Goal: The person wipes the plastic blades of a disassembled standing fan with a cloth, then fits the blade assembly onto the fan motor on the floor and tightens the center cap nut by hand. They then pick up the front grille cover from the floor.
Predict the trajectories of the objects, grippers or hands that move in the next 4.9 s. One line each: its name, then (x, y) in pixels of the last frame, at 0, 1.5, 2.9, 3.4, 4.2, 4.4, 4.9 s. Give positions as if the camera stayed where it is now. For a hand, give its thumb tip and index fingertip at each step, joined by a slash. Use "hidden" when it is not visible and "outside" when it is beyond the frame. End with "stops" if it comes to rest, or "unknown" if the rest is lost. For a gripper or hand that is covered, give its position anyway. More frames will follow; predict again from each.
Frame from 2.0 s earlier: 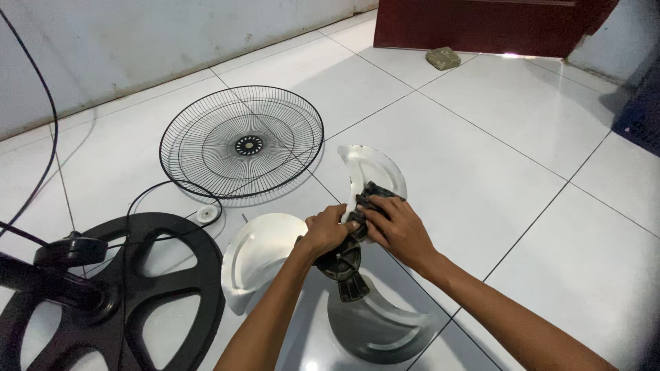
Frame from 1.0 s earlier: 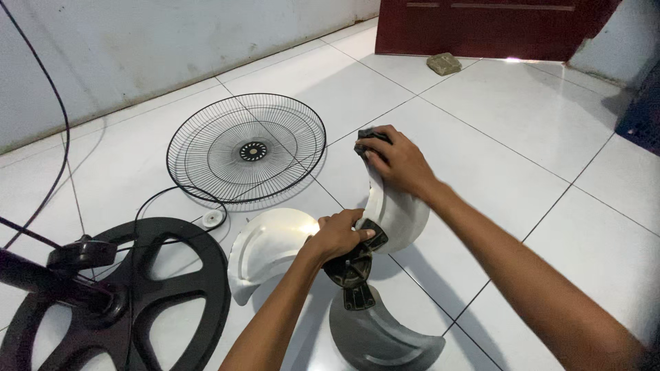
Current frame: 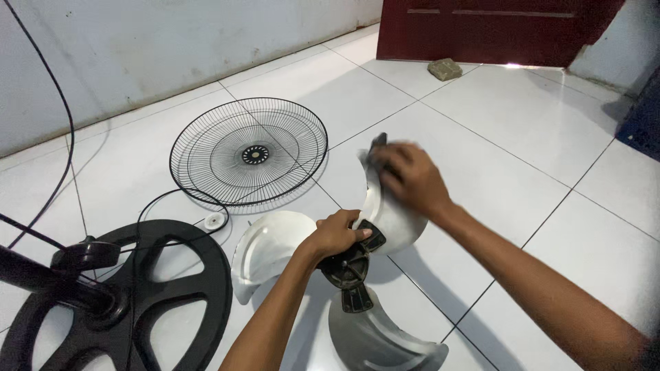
three-blade silver fan rotor with black hub: (345, 265) (346, 257) (346, 251) (344, 230) (348, 226) (354, 230) (353, 233)
dark checkered cloth: (379, 153) (380, 154) (412, 146) (388, 194) (382, 194) (383, 199) (378, 197)
left hand: (370, 234)/(363, 229) (367, 221)/(356, 221) (366, 215)/(362, 208) (346, 191)/(333, 197) (344, 190)/(337, 197) (350, 193)/(340, 200) (345, 194)/(344, 196)
right hand: (382, 174)/(379, 152) (385, 169)/(378, 153) (412, 143)/(413, 145) (389, 178)/(385, 182) (370, 186)/(363, 189) (373, 180)/(368, 193) (357, 201)/(361, 183)

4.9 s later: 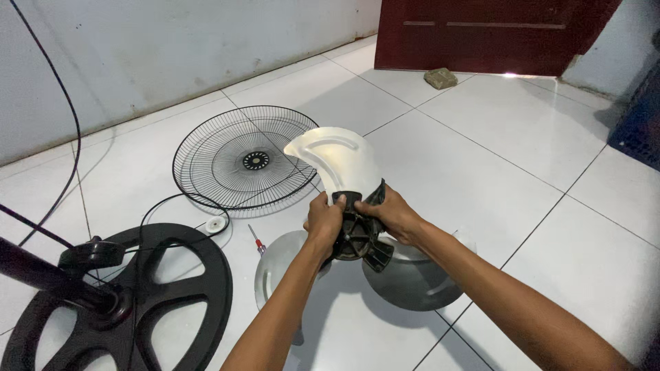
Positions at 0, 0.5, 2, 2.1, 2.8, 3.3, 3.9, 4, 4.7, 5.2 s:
three-blade silver fan rotor with black hub: (352, 236) (348, 230) (352, 228) (351, 229) (345, 252) (331, 259) (330, 255) (329, 256) (341, 260) (343, 258)
dark checkered cloth: (375, 201) (377, 204) (379, 197) (381, 197) (402, 173) (414, 146) (351, 207) (348, 212) (346, 212) (355, 182)
left hand: (343, 198)/(342, 201) (344, 192)/(341, 192) (342, 192)/(335, 201) (344, 191)/(336, 200) (353, 211)/(354, 212) (343, 219)/(344, 221) (339, 221)/(334, 218) (338, 221)/(336, 219) (344, 225)/(344, 220) (357, 218)/(350, 218)
right hand: (355, 205)/(359, 188) (370, 196)/(360, 198) (366, 198)/(363, 198) (370, 191)/(367, 193) (396, 171)/(395, 169) (411, 146)/(410, 141) (361, 228)/(347, 197) (360, 238)/(346, 203) (357, 234)/(342, 203) (365, 200)/(352, 169)

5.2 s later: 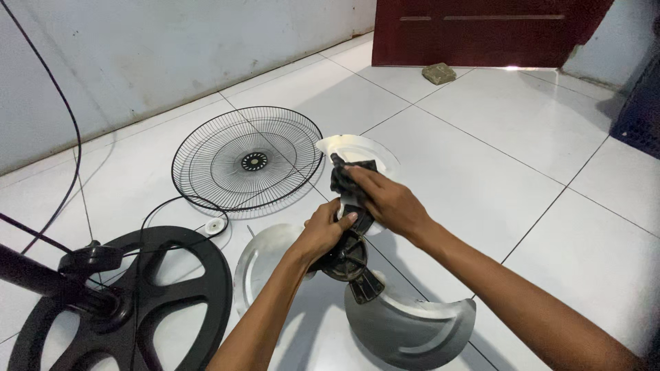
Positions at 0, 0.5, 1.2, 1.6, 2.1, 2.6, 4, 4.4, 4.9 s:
three-blade silver fan rotor with black hub: (342, 257) (337, 251) (340, 247) (346, 249) (340, 234) (345, 231) (345, 213) (337, 213) (333, 216)
dark checkered cloth: (352, 180) (343, 181) (346, 184) (335, 147) (339, 191) (345, 189) (346, 183) (344, 198) (327, 244)
left hand: (356, 216)/(349, 217) (347, 211)/(340, 212) (349, 210)/(343, 207) (356, 210)/(346, 214) (330, 200)/(335, 202) (330, 197)/(333, 206) (324, 184)/(331, 194) (306, 183)/(314, 199) (298, 186)/(304, 204)
right hand: (363, 198)/(348, 167) (352, 196)/(339, 167) (359, 201)/(357, 166) (351, 169)/(344, 134) (350, 209)/(345, 179) (361, 204)/(361, 177) (349, 194)/(361, 168) (353, 211)/(359, 184) (334, 273)/(327, 243)

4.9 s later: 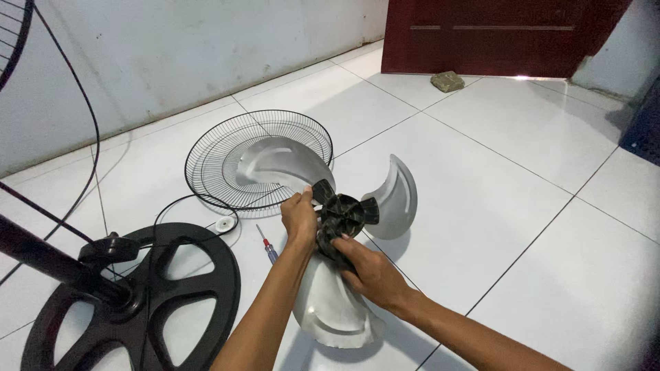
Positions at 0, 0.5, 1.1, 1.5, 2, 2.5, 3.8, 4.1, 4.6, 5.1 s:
three-blade silver fan rotor with black hub: (341, 216) (339, 207) (343, 210) (347, 211) (344, 212) (337, 210) (347, 212) (345, 215) (345, 204) (349, 200)
dark checkered cloth: (335, 242) (360, 230) (350, 199) (359, 191) (346, 200) (367, 199) (356, 186) (373, 191) (359, 182) (346, 199)
left hand: (308, 186)/(314, 205) (302, 184)/(311, 195) (306, 188)/(314, 201) (314, 186)/(321, 202) (311, 188)/(321, 198) (299, 187)/(307, 199) (320, 184)/(331, 197) (322, 184)/(322, 208) (321, 177)/(328, 195) (328, 167)/(336, 185)
right hand: (341, 271)/(336, 241) (364, 243)/(369, 216) (362, 220)/(361, 197) (371, 204)/(376, 182) (358, 223)/(343, 194) (383, 217)/(370, 193) (371, 196)/(362, 179) (378, 184)/(371, 172) (361, 200)/(360, 169) (360, 217)/(344, 200)

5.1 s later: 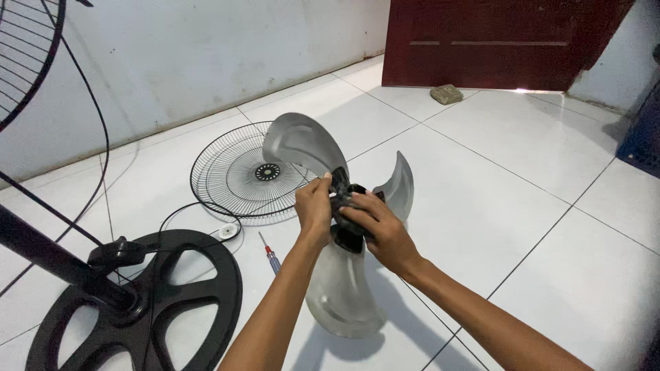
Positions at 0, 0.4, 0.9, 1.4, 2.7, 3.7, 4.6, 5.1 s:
three-blade silver fan rotor with black hub: (349, 209) (340, 205) (328, 203) (323, 229) (324, 228) (325, 234) (327, 223) (334, 225)
dark checkered cloth: (345, 209) (346, 239) (404, 260) (386, 202) (333, 222) (337, 242) (328, 269) (335, 270)
left hand: (328, 177)/(335, 194) (312, 177)/(319, 191) (285, 167)/(297, 174) (290, 188)/(293, 201) (287, 187)/(291, 201) (279, 191)/(293, 207) (282, 182)/(292, 197) (286, 179)/(295, 197)
right hand: (359, 226)/(343, 210) (375, 250)/(348, 240) (411, 260)/(402, 243) (390, 212)/(386, 189) (336, 249)/(335, 211) (351, 265)/(341, 237) (336, 296)/(323, 254) (349, 297)/(327, 258)

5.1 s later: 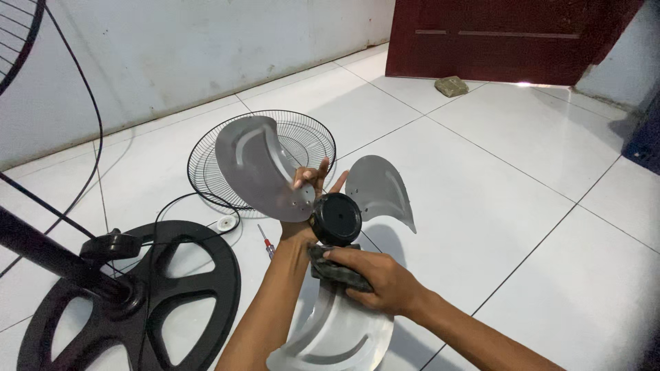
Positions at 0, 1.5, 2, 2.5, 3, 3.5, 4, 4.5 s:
three-blade silver fan rotor with black hub: (336, 220) (331, 219) (316, 210) (327, 219) (343, 236) (347, 249) (336, 233) (337, 231)
dark checkered cloth: (337, 267) (376, 211) (401, 248) (387, 269) (380, 267) (380, 267) (380, 267) hidden
left hand: (288, 171)/(296, 190) (289, 172)/(295, 187) (271, 170)/(274, 185) (273, 176)/(286, 194) (306, 195)/(308, 209) (313, 203)/(315, 219) (295, 197)/(296, 211) (286, 194)/(300, 209)
right hand: (350, 294)/(328, 253) (380, 212)/(377, 193) (405, 242)/(401, 232) (379, 255)/(382, 240) (370, 191)/(372, 185) (384, 175)/(390, 180) (407, 247)/(410, 236) (360, 233)/(346, 247)

